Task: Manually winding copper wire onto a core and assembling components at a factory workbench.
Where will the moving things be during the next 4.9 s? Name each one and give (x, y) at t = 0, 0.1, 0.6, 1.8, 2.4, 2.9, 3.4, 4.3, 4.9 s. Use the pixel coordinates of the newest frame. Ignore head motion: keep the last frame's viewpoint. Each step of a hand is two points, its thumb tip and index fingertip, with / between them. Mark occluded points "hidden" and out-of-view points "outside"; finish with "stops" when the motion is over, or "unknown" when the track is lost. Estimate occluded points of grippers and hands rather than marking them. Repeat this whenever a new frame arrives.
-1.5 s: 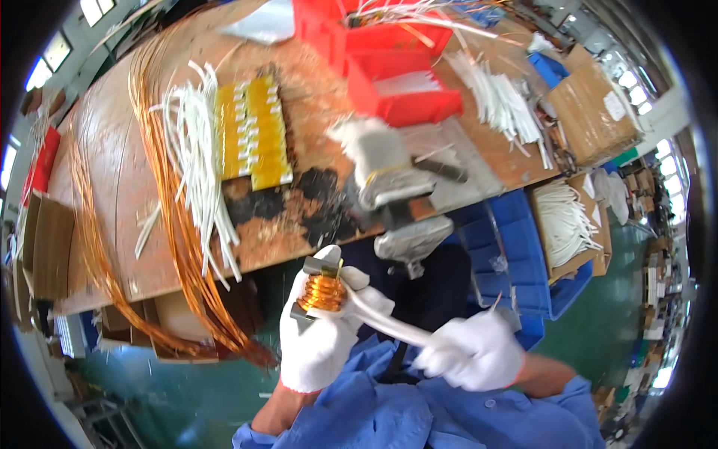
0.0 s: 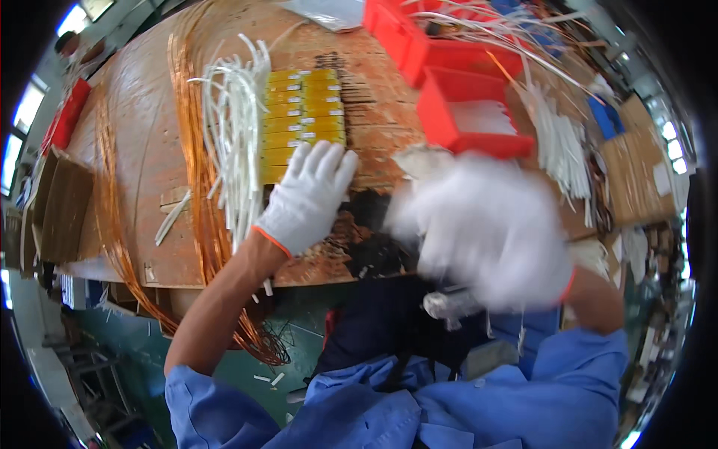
dark rod core with yellow end plate: hidden hidden (466, 244) (476, 263) (487, 286) stops
metal vise handle: (451, 322) (451, 322) (415, 330) (454, 347) (463, 307) (444, 318) stops
length of copper wire: hidden hidden hidden hidden hidden (193, 203) (178, 309) (355, 342) (316, 330)
left hand: (328, 192)/(345, 153) (333, 185)/(352, 147) (468, 258)/(461, 194) (473, 269)/(464, 222) (472, 292)/(480, 240) (208, 215)/(199, 214) (174, 293)/(184, 292) (306, 284)/(326, 296) (240, 261)/(256, 258)
right hand: (441, 178)/(424, 148) (389, 404)/(370, 368) (403, 364)/(428, 321) (371, 448)/outside (477, 296)/(483, 285) (396, 346)/(399, 324) (317, 391)/(320, 347) (483, 387)/(491, 369) (492, 416)/(494, 413)

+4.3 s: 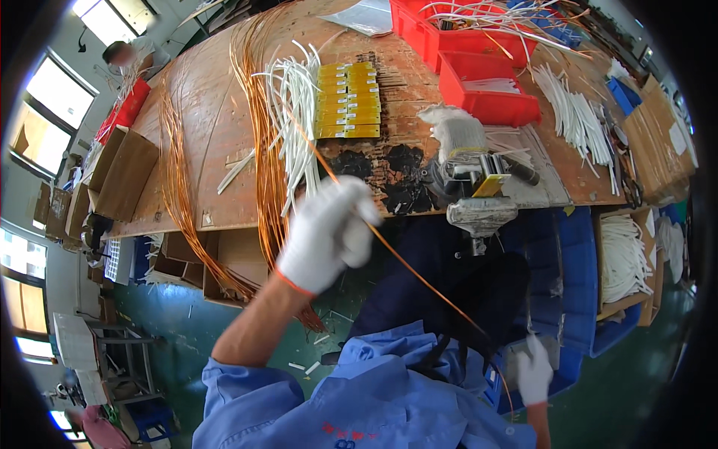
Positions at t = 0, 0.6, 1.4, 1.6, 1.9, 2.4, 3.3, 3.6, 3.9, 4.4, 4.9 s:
length of copper wire: (387, 245) (355, 264) (419, 301) (424, 292) (460, 305) (461, 306) (458, 307) (457, 307) (461, 310) (467, 315) (457, 322)
white insulating sleeve: hidden hidden hidden hidden hidden hidden (373, 240) (387, 238) (388, 258) (372, 258) (368, 261)
left hand: (347, 182)/(363, 199) (294, 197)/(307, 197) (392, 264)/(407, 267) (329, 211)/(344, 209) (304, 219)/(319, 211) (391, 253)/(380, 243) (434, 316)/(442, 310) (439, 287)/(436, 302) (451, 292)/(443, 319) (434, 321)/(447, 302) (441, 338)/(461, 298)
right hand: (522, 366)/(530, 346) (530, 414)/(532, 411) (431, 316)/(426, 306) (447, 309)/(441, 304) (476, 314)/(468, 314) (488, 317)/(479, 315) (456, 325)/(461, 313) (460, 321)/(467, 307) (459, 321)/(462, 308) (472, 323)/(474, 313) (464, 331)/(468, 321)

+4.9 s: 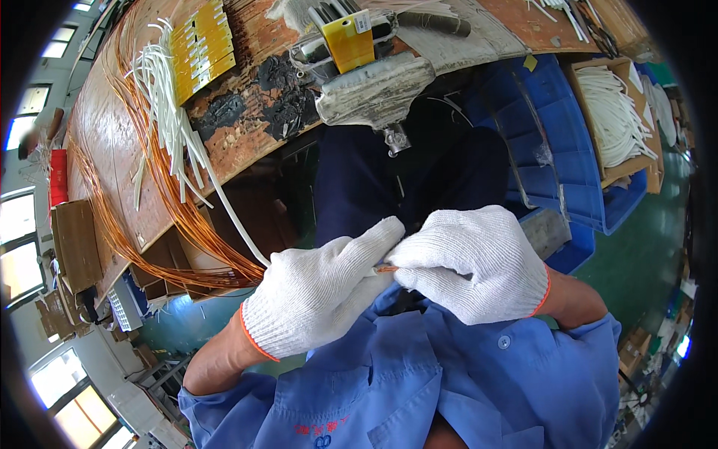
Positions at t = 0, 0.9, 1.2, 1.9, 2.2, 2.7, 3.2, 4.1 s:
length of copper wire: (386, 268) (419, 258) (426, 255) (462, 254) (474, 247) (479, 244) (409, 214) (307, 176)
white insulating sleeve: (241, 230) (233, 257) (255, 243) (337, 209) (364, 201) (356, 197) (356, 194) (399, 180)
left hand: (386, 283)/(390, 223) (367, 271)/(369, 234) (371, 253)/(374, 238) (436, 242)/(450, 219) (430, 228)/(449, 206) (436, 234)/(455, 208) (443, 227)/(455, 198) (503, 250)/(503, 244)
right hand: (402, 277)/(400, 262) (392, 287)/(384, 232) (458, 277)/(451, 264) (472, 264)/(474, 263) (485, 260)/(482, 259) (496, 259)/(496, 263) (464, 234)/(464, 235) (527, 244)/(524, 255)

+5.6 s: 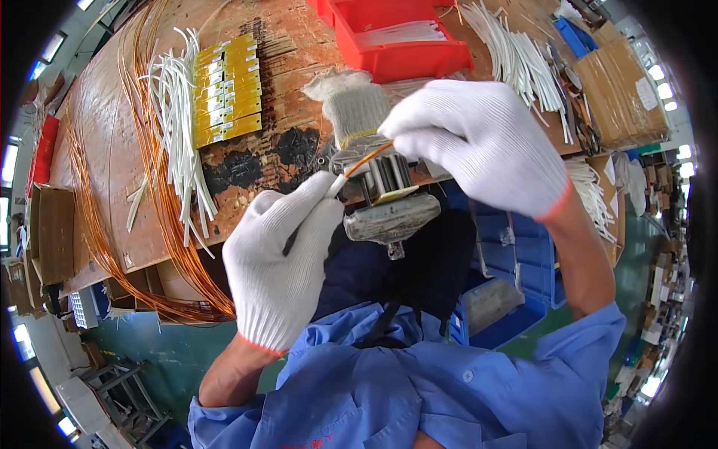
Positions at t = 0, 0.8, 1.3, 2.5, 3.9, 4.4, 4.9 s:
length of copper wire: (368, 158) (369, 191) (443, 162) (441, 179) (369, 183) (416, 230) (364, 180)
white insulating sleeve: (335, 187) (274, 330) (385, 287) (420, 294) (433, 318) stops
left hand: (327, 218)/(328, 192) (374, 236)/(362, 201) (368, 219)/(365, 199) (376, 240)/(365, 207) (386, 211)/(362, 178) (390, 201)/(370, 174) (395, 214)/(341, 182)
right hand: (412, 151)/(401, 136) (417, 192)/(411, 172) (375, 327)/(357, 328) (444, 39)/(442, 37) (420, 204)/(396, 160) (444, 283)/(447, 274) (361, 163)/(372, 148)

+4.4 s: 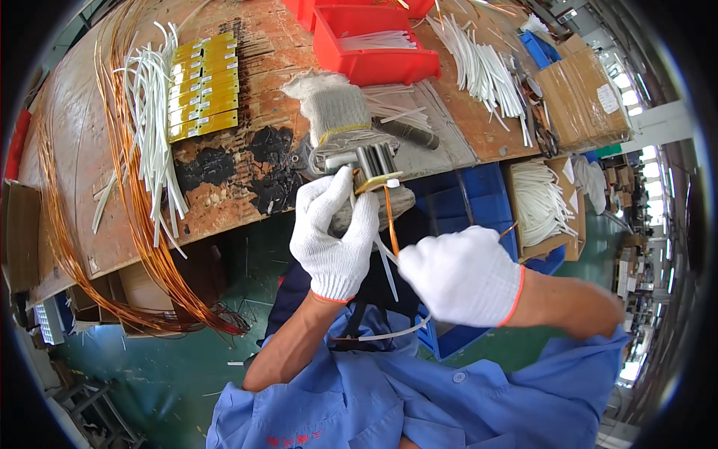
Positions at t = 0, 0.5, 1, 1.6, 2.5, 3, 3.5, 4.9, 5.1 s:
length of copper wire: (392, 224) (345, 174) (377, 224) (374, 219) (360, 194) (364, 203) (368, 212) (393, 212) (397, 207)
white zip tie: (385, 260) (382, 259) (383, 193) (379, 184) (390, 266) stops
left hand: (365, 197)/(348, 170) (370, 210)/(320, 178) (358, 200)/(342, 164) (357, 199)/(341, 161) (393, 194)/(360, 157) (397, 205)/(367, 167) (399, 201)/(360, 157) (401, 195)/(367, 159) (390, 196)/(358, 165)
right hand: (421, 273)/(424, 265) (343, 158)/(352, 144) (406, 278)/(411, 267) (396, 268)/(391, 249) (344, 179)/(350, 165) (358, 226)/(353, 205) (390, 273)/(386, 251) (413, 281)/(409, 263) (336, 223)/(332, 198)

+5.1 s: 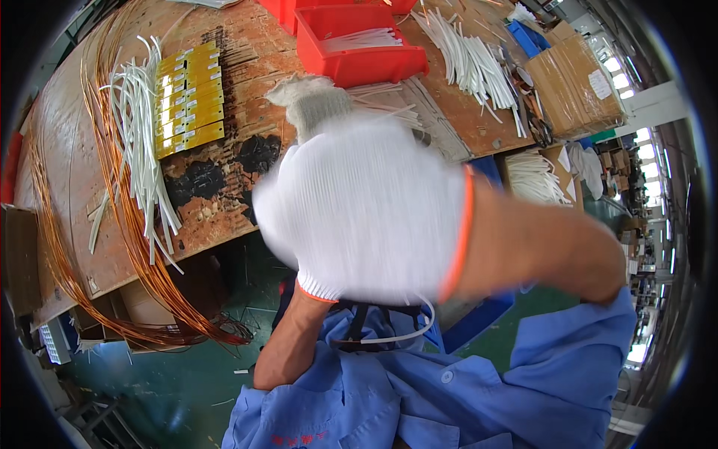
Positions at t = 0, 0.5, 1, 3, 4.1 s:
length of copper wire: (397, 210) (407, 196) (349, 185) (356, 189) (372, 189)
left hand: (390, 199)/(356, 168) (391, 200)/(359, 164) (390, 195)/(358, 167) (378, 192)/(330, 169) (389, 206)/(342, 171)
right hand: (336, 228)/(331, 203) (423, 243)/(430, 238) (346, 150)/(363, 145) (384, 164)/(396, 171) (395, 277)/(397, 261)

